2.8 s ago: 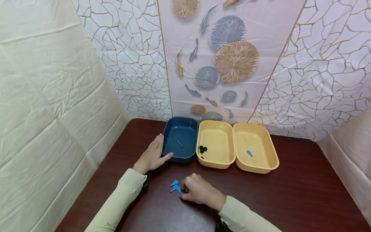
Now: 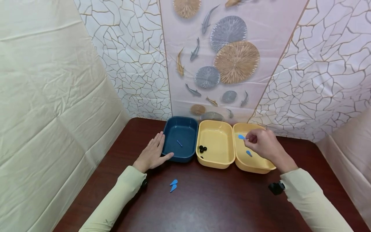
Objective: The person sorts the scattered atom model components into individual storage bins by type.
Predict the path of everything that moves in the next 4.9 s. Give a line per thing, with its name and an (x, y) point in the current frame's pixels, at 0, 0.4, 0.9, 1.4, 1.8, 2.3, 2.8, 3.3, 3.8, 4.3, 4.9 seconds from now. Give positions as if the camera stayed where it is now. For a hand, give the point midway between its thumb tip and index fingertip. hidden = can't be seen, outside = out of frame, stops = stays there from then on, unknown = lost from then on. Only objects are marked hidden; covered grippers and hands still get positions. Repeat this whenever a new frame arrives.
blue teardrop-shaped model piece: (242, 137) (244, 144) (243, 153) (245, 158) stops
right hand: (249, 141) (250, 147) (249, 155) (250, 147) (242, 141) (223, 147) (203, 159) (186, 174) (180, 180) stops

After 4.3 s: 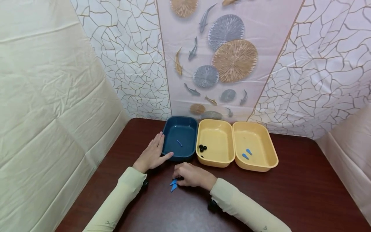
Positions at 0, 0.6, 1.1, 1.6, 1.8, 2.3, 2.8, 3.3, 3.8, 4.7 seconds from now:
blue teardrop-shaped model piece: (174, 182) (174, 181) (174, 180) (174, 182) (176, 180) (193, 168) (217, 151) (238, 141) (251, 141) (253, 151)
right hand: (178, 181) (178, 179) (179, 180) (181, 181) (184, 180) (199, 169) (223, 152) (244, 143) (256, 144) (253, 144)

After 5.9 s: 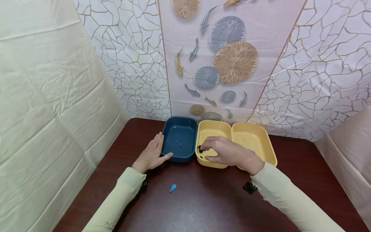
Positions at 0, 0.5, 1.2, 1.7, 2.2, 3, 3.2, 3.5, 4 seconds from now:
blue teardrop-shaped model piece: (173, 188) (173, 188) (173, 188) (173, 188) (173, 187) (197, 168) (209, 160) (224, 151) hidden
right hand: (206, 154) (190, 169) (180, 184) (177, 188) (180, 186) (203, 170) (214, 162) (229, 153) unknown

